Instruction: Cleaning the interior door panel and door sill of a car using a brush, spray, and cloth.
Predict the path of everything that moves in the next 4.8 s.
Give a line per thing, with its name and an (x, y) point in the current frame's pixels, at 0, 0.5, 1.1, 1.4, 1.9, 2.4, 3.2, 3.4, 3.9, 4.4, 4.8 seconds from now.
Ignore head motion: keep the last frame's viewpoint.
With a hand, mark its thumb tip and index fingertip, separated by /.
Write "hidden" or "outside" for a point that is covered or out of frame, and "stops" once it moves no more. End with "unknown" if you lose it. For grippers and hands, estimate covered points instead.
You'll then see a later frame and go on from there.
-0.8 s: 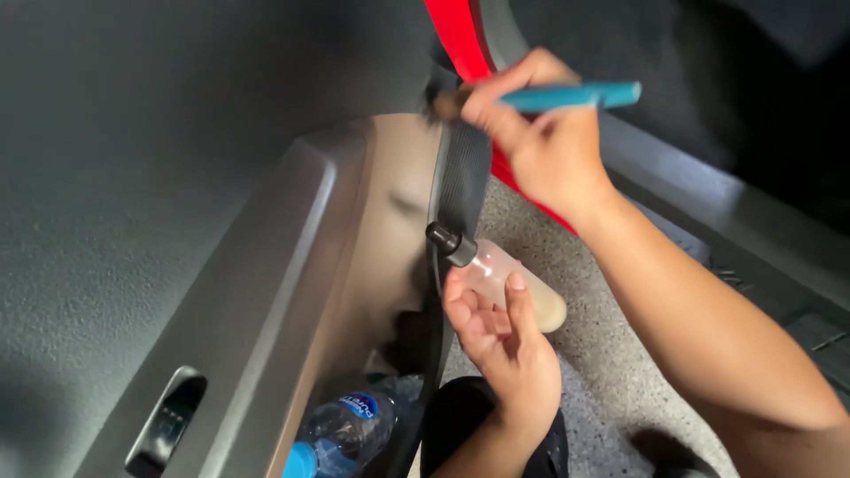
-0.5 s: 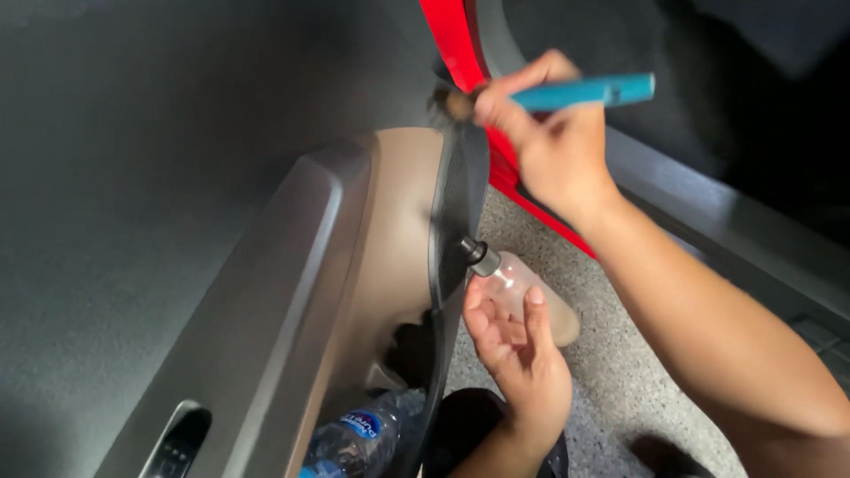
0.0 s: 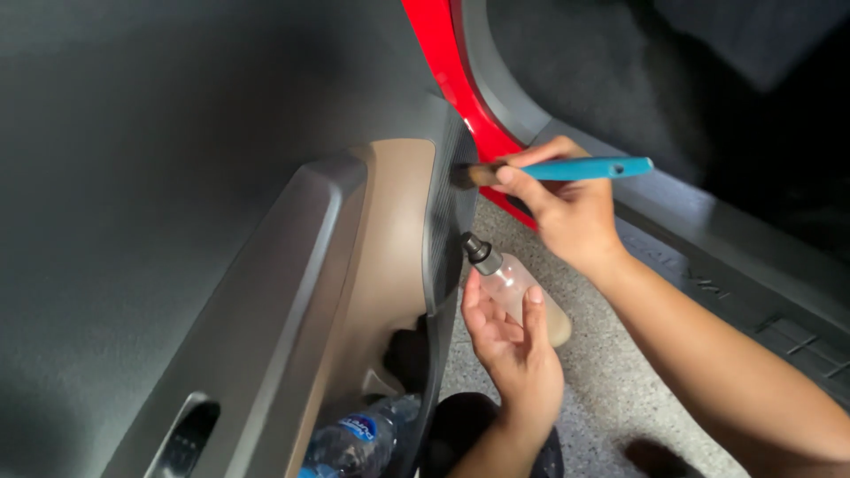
blue-handled brush: (551, 170) (609, 322) (821, 447) outside outside (639, 375) (532, 320) (529, 321) (500, 328) (506, 329) (535, 347)
translucent spray bottle: (518, 289) (565, 337) (735, 414) outside outside (622, 408) (526, 365) (528, 369) (501, 370) (505, 366) (536, 384)
grey microfiber cloth: hidden hidden hidden hidden outside (771, 168) (458, 239) (471, 176) (452, 147) (440, 149) (474, 185)
left hand: (532, 297)/(486, 271) (553, 344)/(560, 287) (725, 419)/(748, 352) outside outside (635, 430)/(628, 339) (530, 385)/(524, 305) (530, 393)/(523, 308) (518, 398)/(495, 315) (514, 391)/(498, 314) (548, 418)/(527, 334)
right hand: (512, 168)/(523, 164) (597, 330)/(588, 300) (841, 454)/outside unknown

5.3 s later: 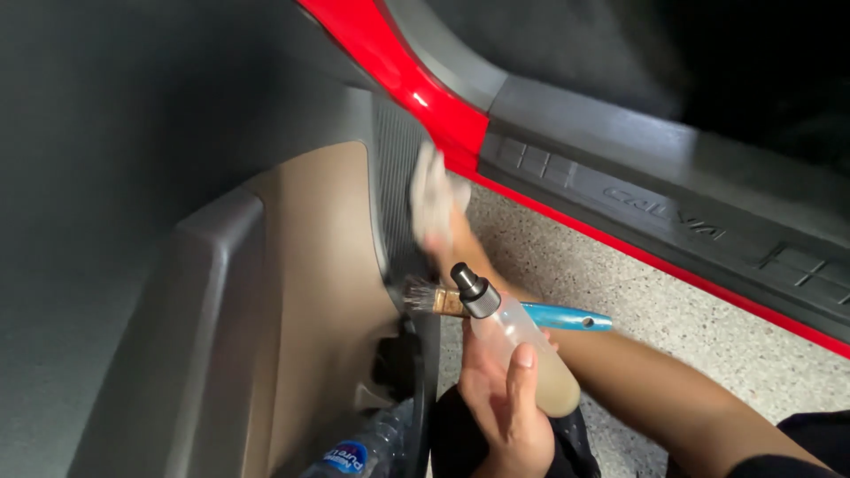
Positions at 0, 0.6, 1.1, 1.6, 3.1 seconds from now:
blue-handled brush: (513, 311) (529, 325) (504, 370) (531, 398) hidden
translucent spray bottle: (518, 343) (541, 358) (515, 411) (543, 446) hidden
grey microfiber cloth: (436, 197) (448, 193) (399, 203) (387, 163) outside
left hand: (529, 354)/(497, 300) (549, 361)/(520, 308) (529, 431)/(488, 348) outside/(510, 368) unknown
right hand: (437, 192)/(442, 152) (446, 220)/(440, 197) (394, 270)/(383, 214) (392, 242)/(364, 196) unknown

